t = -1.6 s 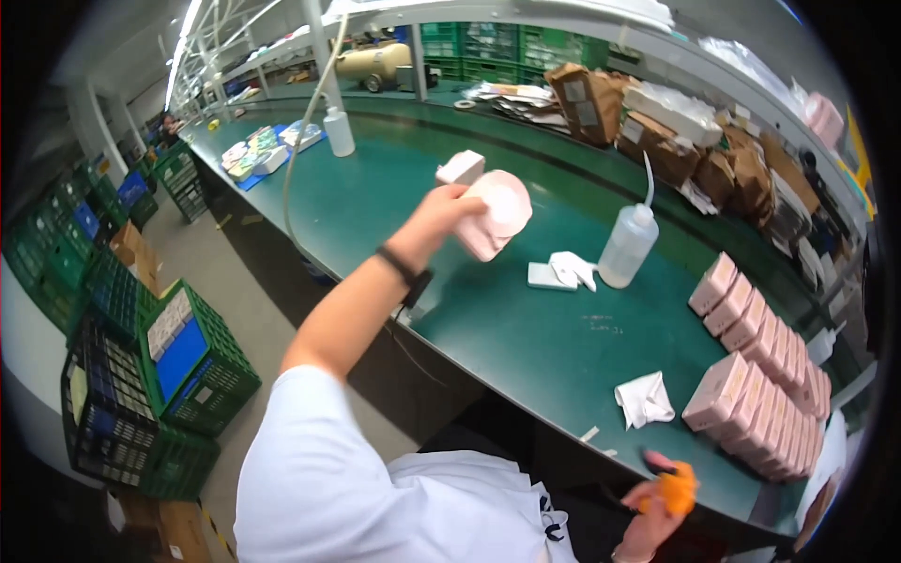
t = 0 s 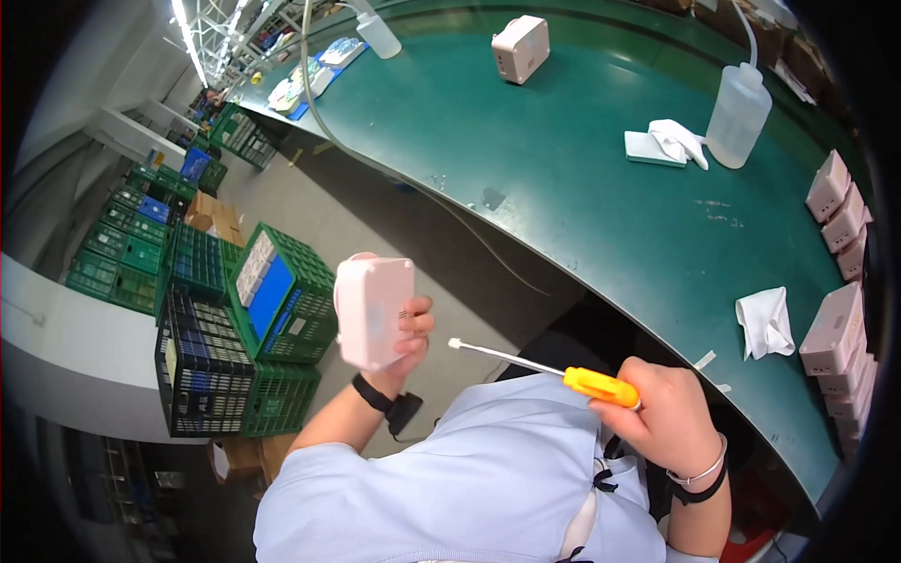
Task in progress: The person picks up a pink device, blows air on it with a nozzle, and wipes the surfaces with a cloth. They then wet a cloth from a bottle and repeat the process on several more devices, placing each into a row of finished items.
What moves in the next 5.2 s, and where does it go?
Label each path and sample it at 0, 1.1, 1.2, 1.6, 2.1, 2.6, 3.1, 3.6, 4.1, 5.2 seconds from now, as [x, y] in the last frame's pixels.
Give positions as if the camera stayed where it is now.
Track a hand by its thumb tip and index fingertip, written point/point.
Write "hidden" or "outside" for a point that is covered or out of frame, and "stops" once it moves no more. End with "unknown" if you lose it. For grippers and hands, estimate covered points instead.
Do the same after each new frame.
pink device: [374, 311] [410, 286] [403, 278] [428, 273] [533, 263] [639, 298] [764, 343] hidden hidden hidden
orange air blow gun: [598, 386] [594, 424] [603, 426] [722, 453] [745, 451] [757, 454] stops
left hand: [381, 294]/[412, 290] [373, 287]/[401, 260] [374, 284]/[411, 262] [416, 268]/[467, 263] [516, 247]/[575, 252] [587, 248]/[643, 264] [701, 290]/[718, 277] [674, 319]/[697, 233] [601, 235]/[597, 189] [542, 209]/[544, 176]
right hand: [601, 394]/[638, 390] [601, 432]/[632, 425] [598, 442]/[629, 435] [678, 460]/[697, 436] [739, 432]/[741, 423] [671, 441]/[681, 430] [681, 399]/[707, 373] unknown

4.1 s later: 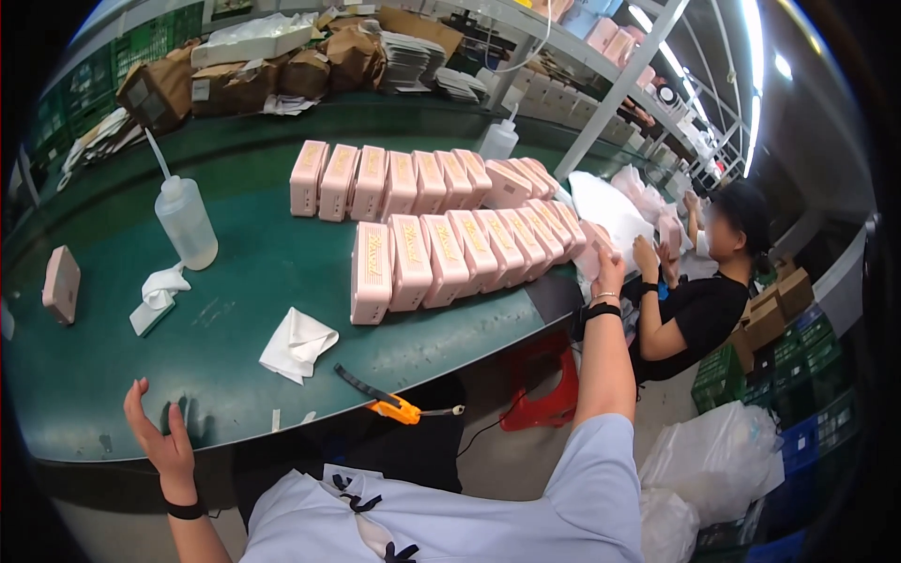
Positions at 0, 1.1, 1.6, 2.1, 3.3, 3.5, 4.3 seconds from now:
left hand: [164, 407]/[135, 383] [132, 420]/[114, 397] [153, 403]/[130, 384] [146, 400]/[134, 389] [139, 396]/[128, 380] [141, 402]/[130, 387] [154, 396]/[143, 386]
right hand: [602, 244]/[608, 244] [459, 344]/[460, 332] [468, 357]/[467, 342] [471, 359]/[467, 347] [454, 348]/[448, 334] [457, 351]/[451, 337] [472, 362]/[468, 340]

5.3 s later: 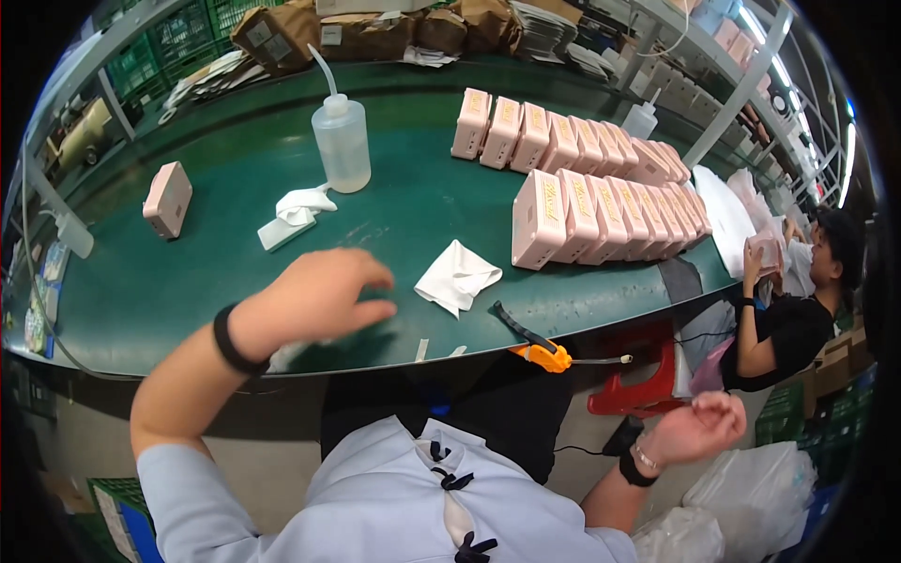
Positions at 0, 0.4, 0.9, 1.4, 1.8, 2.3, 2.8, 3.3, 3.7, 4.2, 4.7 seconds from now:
pink device: [167, 200] [167, 200] [167, 200] [167, 200] [167, 200] [167, 200] [167, 200] [167, 200] [167, 200] [175, 194] [239, 266]
white wiping cloth: [456, 276] [462, 290] [400, 378] [417, 371] [446, 349] [471, 274] [455, 253] [472, 268] [449, 291] [434, 305] [415, 275]
translucent squeeze bottle: [342, 145] [342, 145] [342, 145] [342, 145] [342, 145] [359, 197] [372, 387] [395, 252] [396, 161] stops
left hand: [385, 313]/[382, 288] [433, 291]/[426, 283] [387, 352]/[374, 342] [377, 346]/[374, 336] [354, 168]/[300, 150] [359, 186]/[365, 170] [384, 395]/[388, 360] [414, 275]/[426, 219] [398, 203]/[385, 150] [180, 209]/[147, 198] [244, 310]/[199, 256]
right hand: [731, 415]/[729, 405] [534, 414]/[538, 403] [400, 395]/[384, 347] [415, 390]/[412, 378] [453, 335]/[441, 316] [479, 286]/[481, 253] [454, 277]/[462, 232] [469, 288]/[472, 248] [453, 308]/[452, 272] [439, 316]/[436, 294] [417, 311]/[415, 264]

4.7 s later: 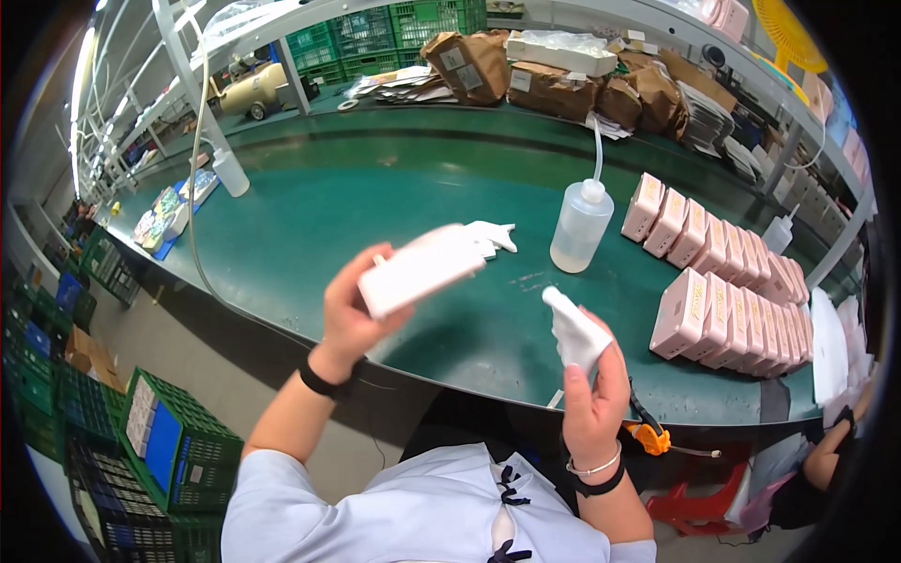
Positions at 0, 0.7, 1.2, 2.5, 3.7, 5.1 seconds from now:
pink device: [421, 270] [480, 343] [481, 351] [370, 311] [296, 368] [355, 359]
orange air blow gun: [649, 438] [649, 438] [649, 438] [649, 438] [509, 440] [658, 442]
white wiping cloth: [576, 331] [553, 327] [576, 314] [555, 336] stops
left hand: [412, 309]/[386, 248] [463, 363]/[454, 307] [445, 333]/[470, 317] [331, 310]/[354, 291] [272, 384]/[271, 350] [306, 355]/[341, 342]
right hand: [574, 362]/[582, 322] [555, 349]/[550, 316] [542, 378]/[575, 312] [587, 483]/[600, 474] [508, 464]/[505, 438] [630, 469]/[618, 443]

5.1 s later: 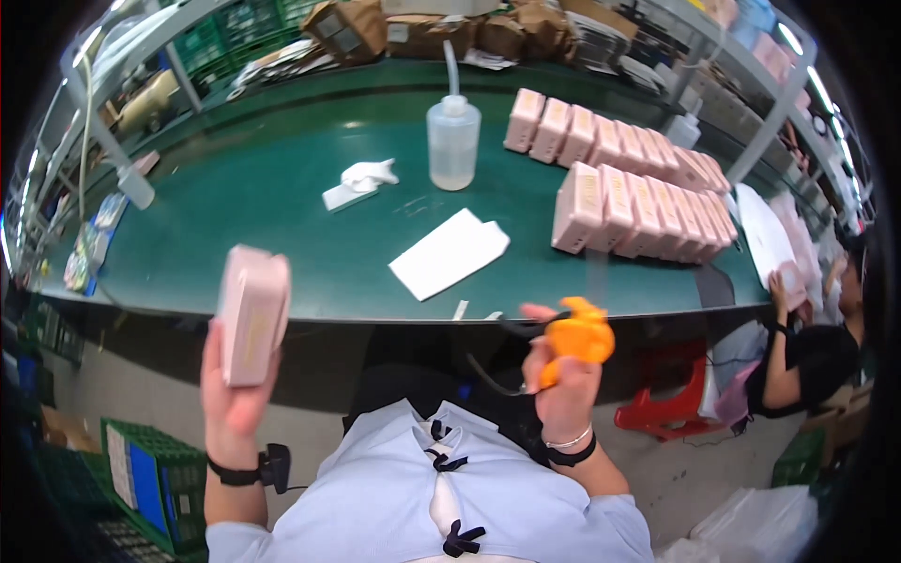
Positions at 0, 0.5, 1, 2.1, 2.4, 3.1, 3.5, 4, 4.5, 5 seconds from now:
pink device: [253, 315] [536, 190] stops
orange air blow gun: [580, 335] [644, 404] [610, 362] [672, 322] [625, 288] [623, 309] [619, 317] stops
left hand: [213, 325]/[241, 306] [511, 193]/[537, 191] [518, 231]/[509, 214] [287, 298]/[270, 263] [227, 286]/[211, 268] [241, 269]/[230, 264] [243, 278]/[229, 275] stops
right hand: [552, 365]/[531, 340] [633, 405]/[619, 392] [598, 360]/[581, 353] [666, 330]/[625, 327] [627, 287]/[590, 291] [604, 301]/[587, 293] [598, 307]/[586, 291] [595, 296]/[581, 300] stops

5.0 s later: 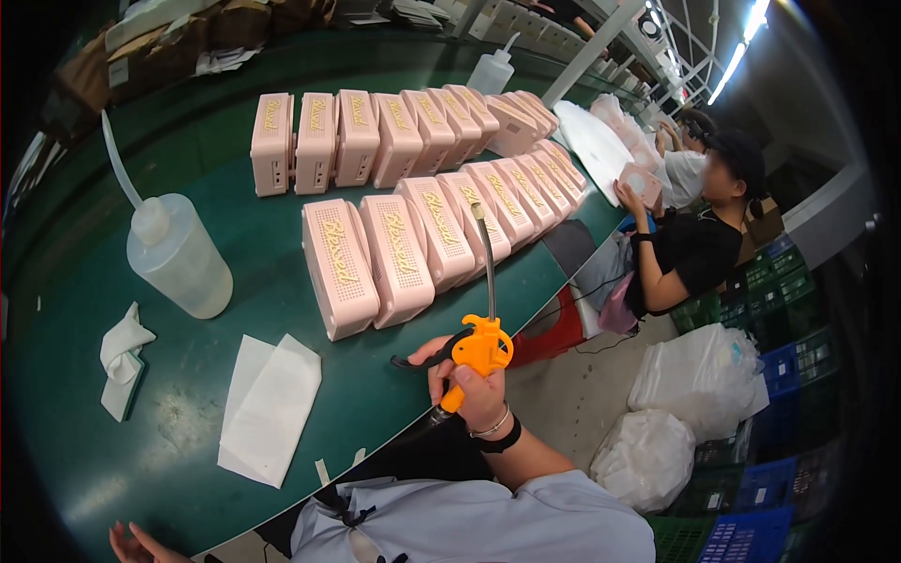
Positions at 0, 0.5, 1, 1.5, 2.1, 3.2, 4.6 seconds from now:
orange air blow gun: [481, 348] [499, 332] [497, 326] [480, 330] [491, 305] [489, 323] [496, 338]
left hand: [127, 525]/[112, 528] [138, 522]/[118, 527] [136, 514]/[117, 515] [123, 513]/[107, 508] [120, 528]/[100, 512] [32, 270]/[40, 259] [56, 233]/[43, 220]
right hand: [458, 365]/[441, 371] [478, 352]/[455, 353] [479, 337]/[457, 344] [466, 341]/[443, 360] [481, 309]/[457, 332] [479, 332]/[460, 353] [479, 351]/[461, 356]

